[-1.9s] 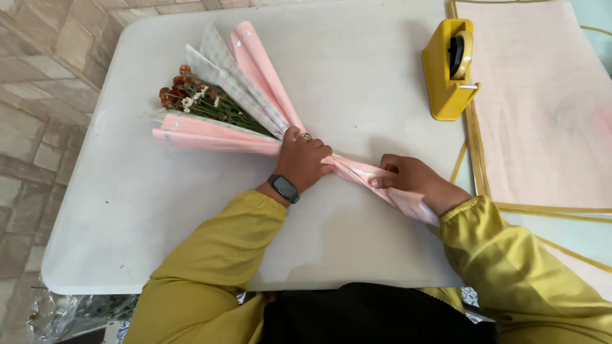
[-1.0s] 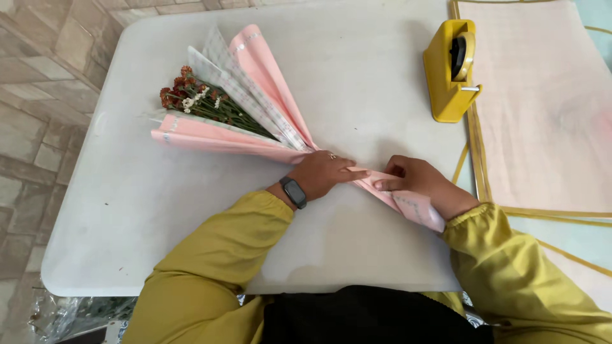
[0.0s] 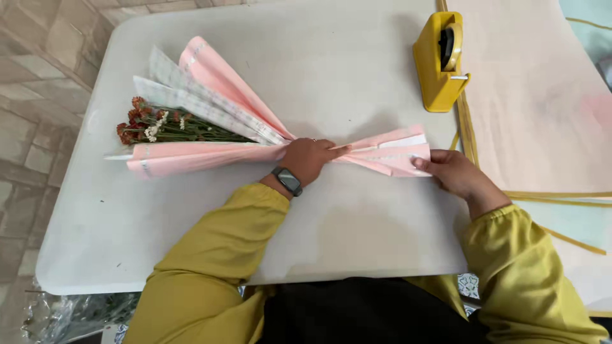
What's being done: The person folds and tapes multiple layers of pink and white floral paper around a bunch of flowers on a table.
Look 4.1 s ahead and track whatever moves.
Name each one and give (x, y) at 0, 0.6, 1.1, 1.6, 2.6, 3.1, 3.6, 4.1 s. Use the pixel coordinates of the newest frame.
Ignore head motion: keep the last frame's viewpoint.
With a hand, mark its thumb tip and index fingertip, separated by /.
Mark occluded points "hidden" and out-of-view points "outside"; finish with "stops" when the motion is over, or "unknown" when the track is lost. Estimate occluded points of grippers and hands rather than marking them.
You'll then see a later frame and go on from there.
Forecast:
left hand: (329, 159)/(350, 150) (332, 156)/(350, 148) (332, 158)/(350, 150) (329, 156)/(349, 143) (332, 157)/(346, 132) (334, 154)/(336, 145) (335, 153)/(332, 151) (322, 153)/(324, 139)
right hand: (414, 163)/(414, 161) (397, 166)/(418, 148) (387, 174)/(386, 131) (358, 167)/(358, 141) (368, 165)/(355, 146) (360, 166)/(354, 148) (336, 161)/(337, 137) (337, 159)/(336, 143)

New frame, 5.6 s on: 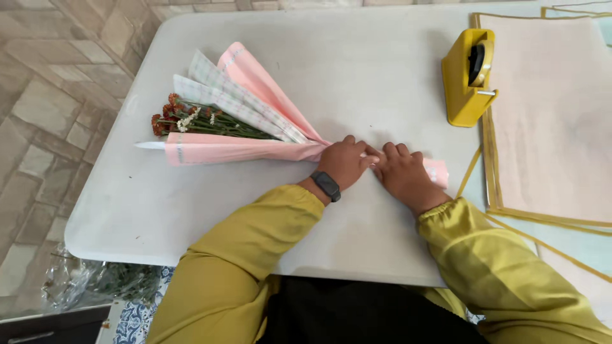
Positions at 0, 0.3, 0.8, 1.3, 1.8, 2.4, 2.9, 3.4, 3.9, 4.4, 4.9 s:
flower bouquet wrapped in pink and white paper: (288, 142) (290, 141) (295, 139) (302, 142) (305, 144) (309, 144) (307, 142) (307, 144) (308, 143) (304, 143) (302, 144)
left hand: (374, 159)/(363, 153) (369, 156)/(363, 147) (365, 149)/(371, 141) (355, 154)/(369, 154) (356, 158)/(368, 158) (361, 157)/(376, 156) (365, 152)/(372, 156) (367, 151)/(373, 133) (378, 156)/(380, 146) (373, 154)/(379, 148) (372, 158)/(379, 142)
right hand: (374, 166)/(374, 154) (377, 163)/(373, 146) (385, 154)/(382, 142) (490, 82)/(495, 78) (463, 116)/(474, 93) (470, 112)/(471, 119) (509, 115)/(509, 119) (380, 137)/(376, 138) (414, 130)/(404, 135) (396, 143)/(393, 114) (393, 150)/(399, 121)

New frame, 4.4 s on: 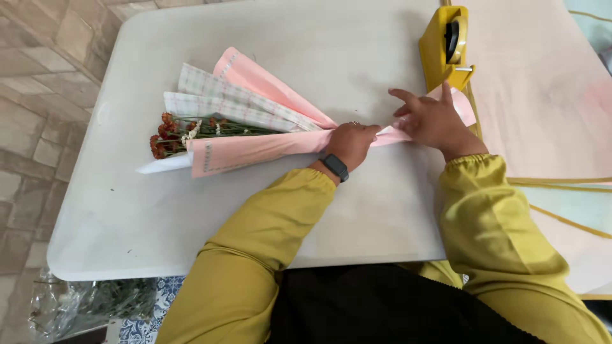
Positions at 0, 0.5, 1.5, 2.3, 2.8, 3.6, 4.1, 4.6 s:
left hand: (374, 137)/(380, 130) (374, 141)/(380, 124) (359, 146)/(362, 134) (357, 143)/(364, 119) (356, 142)/(362, 110) (358, 145)/(363, 113) (355, 143)/(361, 113) (354, 141)/(360, 111)
right hand: (399, 123)/(393, 93) (396, 131)/(399, 101) (403, 139)/(413, 105) (369, 128)/(367, 127) (362, 135)/(363, 134) (372, 124)/(372, 123) (366, 137)/(362, 134) (366, 143)/(372, 145)

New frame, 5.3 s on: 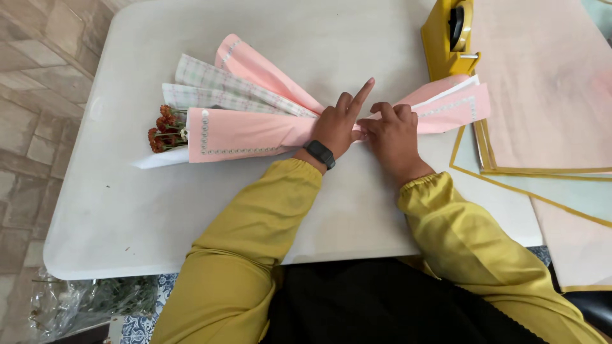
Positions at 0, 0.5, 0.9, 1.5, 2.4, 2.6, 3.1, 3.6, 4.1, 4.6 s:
left hand: (358, 134)/(370, 80) (360, 130)/(372, 96) (350, 133)/(357, 122) (367, 131)/(360, 123) (366, 130)/(361, 94) (365, 131)/(360, 96) (362, 132)/(357, 121) (364, 131)/(360, 110) (366, 130)/(361, 92) (362, 132)/(364, 119)
right hand: (364, 128)/(364, 128) (384, 126)/(382, 114) (394, 125)/(388, 113) (393, 136)/(391, 129) (372, 108)/(376, 113) (373, 112)/(374, 107) (383, 112)/(373, 102) (374, 103)/(380, 110) (376, 109)/(382, 113) (381, 116)/(386, 115)

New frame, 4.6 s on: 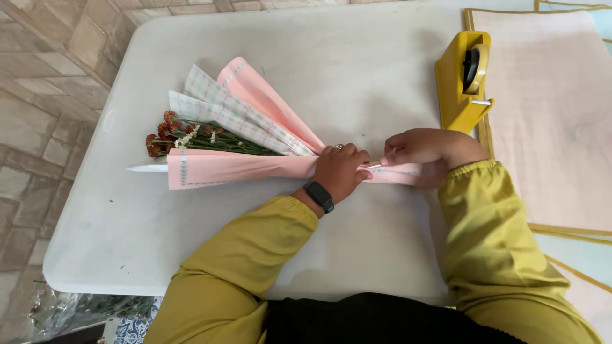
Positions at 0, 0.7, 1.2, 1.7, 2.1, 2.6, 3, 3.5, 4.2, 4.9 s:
flower bouquet wrapped in pink and white paper: (292, 156) (291, 155) (292, 155) (293, 154) (293, 154) (294, 154) (293, 155) (296, 158) (277, 160) (276, 161)
left hand: (364, 174)/(367, 161) (369, 172)/(363, 168) (370, 171)/(361, 169) (365, 175)/(365, 165) (367, 174)/(362, 168) (369, 174)/(364, 169) (372, 181)/(366, 166) (389, 180)/(393, 165) (365, 173)/(369, 164) (373, 174)/(376, 162)
right hand: (383, 163)/(390, 161) (432, 152)/(425, 157) (431, 157)/(436, 163) (377, 182)/(373, 163) (396, 176)/(391, 164) (402, 185)/(392, 170) (409, 198)/(397, 179) (405, 201)/(395, 179) (385, 180)/(384, 166) (427, 141)/(428, 127)

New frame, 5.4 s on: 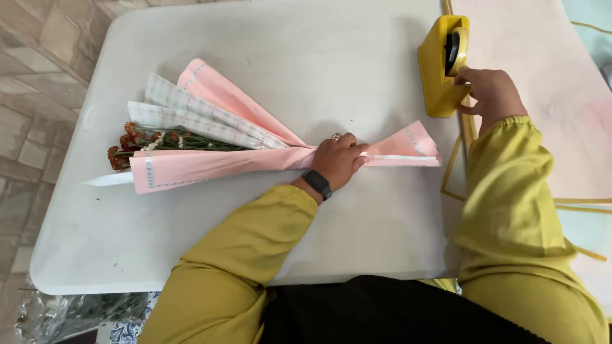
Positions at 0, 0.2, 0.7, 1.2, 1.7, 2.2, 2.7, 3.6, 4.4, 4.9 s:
left hand: (365, 158)/(364, 150) (365, 158)/(363, 152) (363, 159)/(366, 147) (364, 158)/(368, 148) (361, 155)/(367, 144) (359, 146)/(366, 140) (358, 149)/(364, 142) (358, 145)/(358, 127) stops
right hand: (459, 74)/(459, 84) (462, 71)/(458, 79) (462, 97)/(458, 105) (406, 137)/(403, 138) (372, 146)/(368, 153) (367, 147)/(370, 154) (369, 153)/(371, 160) (373, 149)/(372, 157) (367, 148)/(364, 145) (368, 151)/(364, 146)

